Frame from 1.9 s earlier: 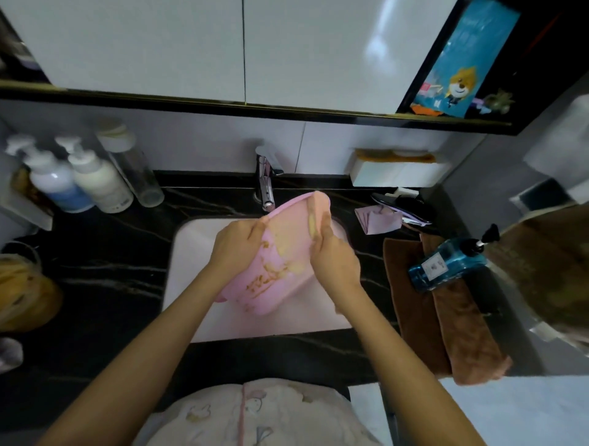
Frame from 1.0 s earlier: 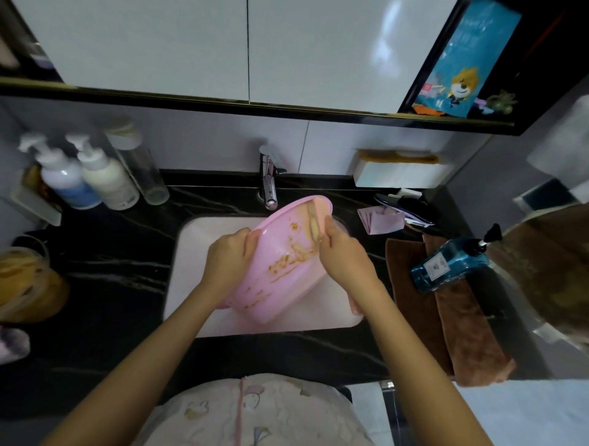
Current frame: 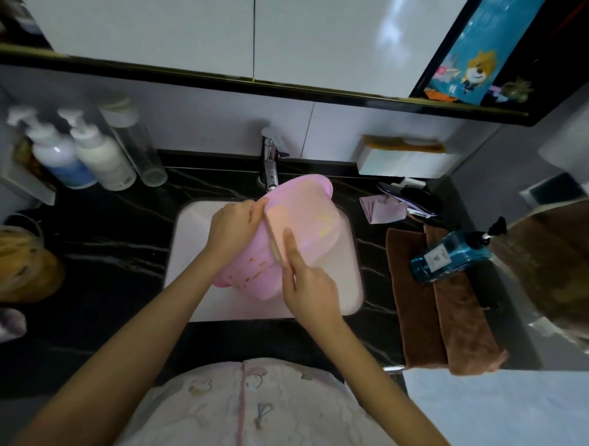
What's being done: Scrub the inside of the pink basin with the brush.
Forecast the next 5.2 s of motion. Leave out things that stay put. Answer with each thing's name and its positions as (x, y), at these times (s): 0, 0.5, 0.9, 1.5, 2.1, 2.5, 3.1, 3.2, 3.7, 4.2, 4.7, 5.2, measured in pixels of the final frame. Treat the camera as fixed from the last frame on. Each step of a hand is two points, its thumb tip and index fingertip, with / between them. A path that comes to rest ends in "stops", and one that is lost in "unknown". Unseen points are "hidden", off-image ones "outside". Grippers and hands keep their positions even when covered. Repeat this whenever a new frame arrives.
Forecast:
pink plastic basin: (274, 237) (276, 238) (275, 235) (275, 234) (275, 231) (271, 231) (272, 227) (271, 229) (265, 230) (271, 229) (265, 227) (272, 232)
peach scrub brush with handle: (285, 257) (316, 255) (332, 239) (295, 241) (342, 225) (344, 232) (303, 219) (304, 218) (296, 227) (333, 211) (316, 238) (339, 235)
left hand: (259, 197)/(253, 216) (256, 201)/(251, 223) (247, 197)/(241, 220) (252, 196)/(248, 218) (245, 194)/(238, 220) (243, 194)/(235, 220) (218, 233)/(221, 249) (211, 247)/(218, 260) (238, 198)/(224, 221) (242, 198)/(230, 222) (237, 192)/(227, 218) (249, 202)/(237, 227)
right hand: (283, 263)/(291, 225) (316, 261)/(326, 232) (326, 241)/(341, 220) (295, 252)/(305, 214) (335, 227)/(340, 205) (333, 226)/(337, 208) (304, 224)/(302, 189) (305, 220)/(302, 188) (303, 236)/(297, 204) (330, 213)/(334, 187) (311, 250)/(318, 224) (331, 232)/(341, 210)

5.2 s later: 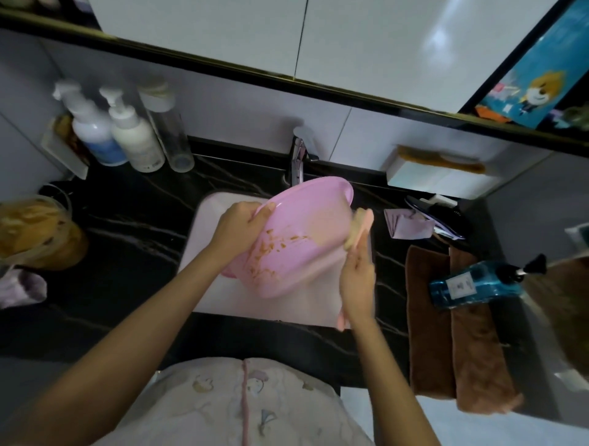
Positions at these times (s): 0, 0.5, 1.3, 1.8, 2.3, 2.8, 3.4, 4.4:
pink plastic basin: (291, 236) (296, 237) (313, 250) (317, 258) (318, 257) (306, 248) (302, 243) (294, 239)
peach scrub brush with handle: (359, 248) (359, 240) (360, 246) (361, 244) (362, 241) (376, 243) (355, 237) (316, 254)
left hand: (272, 203)/(256, 227) (277, 200)/(263, 225) (302, 220)/(287, 244) (314, 234)/(302, 253) (311, 229)/(300, 253) (284, 213)/(270, 239) (267, 222)/(260, 225) (262, 207)/(255, 231)

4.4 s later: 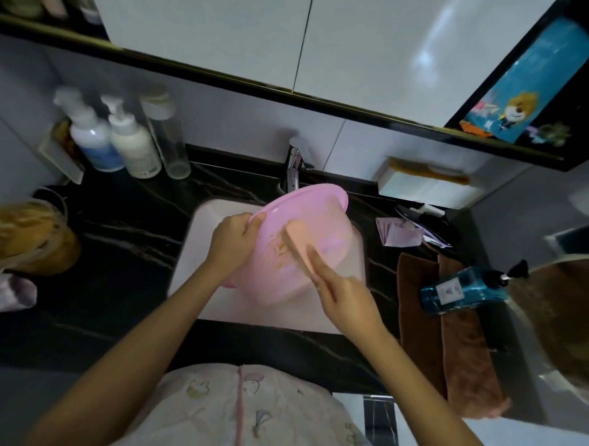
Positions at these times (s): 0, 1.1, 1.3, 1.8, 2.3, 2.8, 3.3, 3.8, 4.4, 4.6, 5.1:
pink plastic basin: (291, 244) (297, 244) (300, 244) (299, 245) (299, 245) (300, 243) (292, 244) (290, 241) (292, 244) (293, 246) (307, 249)
peach scrub brush with handle: (312, 258) (323, 277) (349, 262) (338, 241) (317, 249) (319, 245) (316, 241) (309, 270) (354, 246) (350, 245) (364, 238)
left hand: (260, 213)/(252, 236) (266, 215)/(257, 237) (270, 216)/(262, 237) (273, 216)/(263, 240) (275, 215)/(265, 238) (249, 233)/(255, 239) (258, 218)/(257, 237) (253, 212)/(254, 229) (257, 215)/(261, 230) (263, 218)/(265, 231) (280, 222)/(278, 240)
right hand: (318, 275)/(317, 239) (321, 277)/(341, 256) (351, 249)/(357, 242) (329, 244)/(338, 215) (318, 258)/(324, 224) (317, 253)/(328, 220) (309, 245)/(319, 213) (312, 285)/(317, 248) (352, 234)/(352, 231) (349, 242)/(356, 222) (360, 230)/(365, 224)

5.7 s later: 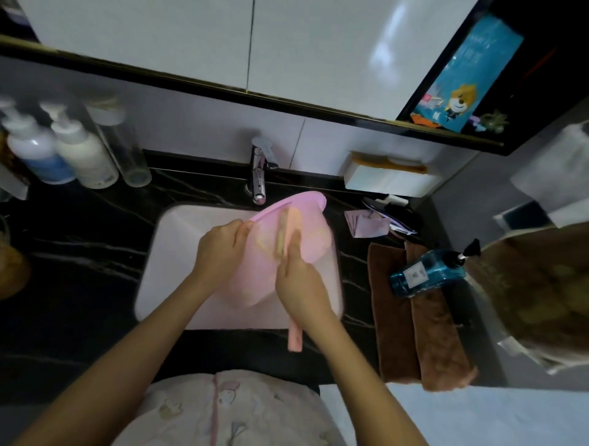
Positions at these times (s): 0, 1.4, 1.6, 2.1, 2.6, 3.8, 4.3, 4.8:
pink plastic basin: (273, 248) (261, 243) (263, 242) (264, 245) (265, 246) (262, 241) (261, 238) (259, 235)
peach scrub brush with handle: (293, 256) (277, 248) (267, 264) (232, 298) (285, 256) (287, 277) (242, 314) (269, 293)
left hand: (243, 221)/(244, 239) (248, 202)/(254, 224) (249, 202)/(257, 226) (251, 207)/(259, 229) (246, 210)/(254, 231) (237, 208)/(226, 230) (231, 207)/(225, 229) (227, 201)/(225, 223)
right hand: (282, 257)/(301, 224) (287, 276)/(280, 236) (277, 286)/(269, 245) (243, 321)/(214, 280) (276, 267)/(289, 232) (282, 271)/(298, 254) (232, 312)/(230, 316) (257, 289)/(257, 286)

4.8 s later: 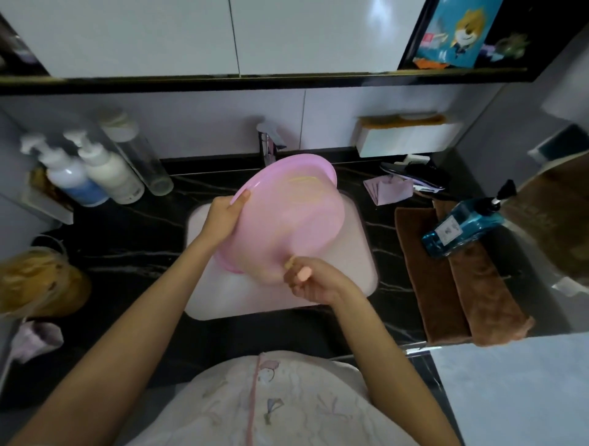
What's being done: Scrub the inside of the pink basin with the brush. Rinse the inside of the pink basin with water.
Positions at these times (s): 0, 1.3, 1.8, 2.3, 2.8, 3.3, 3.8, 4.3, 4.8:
pink plastic basin: (282, 218) (280, 251) stops
peach scrub brush with handle: (300, 270) (367, 235) (368, 245) (359, 244) (351, 246) (351, 245) (339, 246) (337, 249) (342, 249)
left hand: (245, 190)/(246, 211) (280, 234)/(282, 236) (279, 143)/(286, 145) (278, 139)/(283, 139) (278, 135)/(283, 135) (278, 136)/(284, 137) (266, 140)/(272, 141) (266, 140)/(271, 140) (281, 193)/(284, 193)
right hand: (288, 268)/(287, 265) (355, 237)/(349, 212) (355, 246)/(354, 224) (345, 249)/(342, 224) (339, 247)/(336, 226) (339, 245)/(337, 225) (331, 248)/(325, 229) (329, 252)/(323, 233) (333, 251)/(328, 235)

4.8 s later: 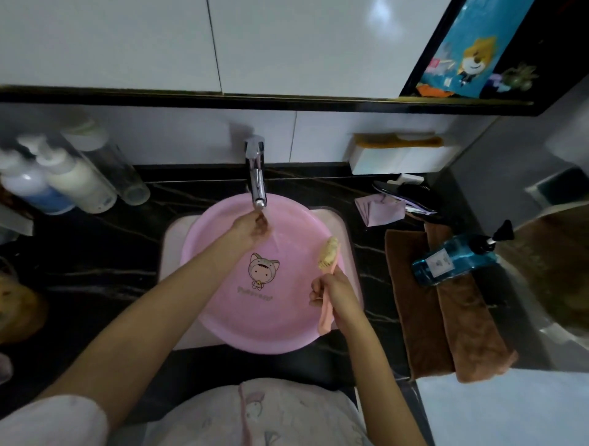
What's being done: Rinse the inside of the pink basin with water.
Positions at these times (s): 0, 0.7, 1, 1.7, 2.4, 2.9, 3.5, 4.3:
pink plastic basin: (260, 273) (260, 273) (260, 273) (265, 271) (240, 263) stops
peach scrub brush with handle: (329, 280) (315, 224) (308, 215) (323, 246) (299, 245) (293, 294) (290, 223) (305, 280)
left hand: (266, 212)/(269, 212) (279, 203)/(281, 214) (276, 207)/(281, 211) (193, 255)/(190, 229) (169, 227)/(182, 187) (169, 226)/(172, 181) (173, 222)/(180, 180) (175, 220)/(185, 183)
right hand: (318, 282)/(314, 262) (320, 238)/(312, 216) (318, 227)/(305, 207) (319, 245)/(326, 247) (295, 245)/(301, 248) (313, 293)/(291, 293) (287, 222)/(283, 223) (320, 282)/(304, 279)

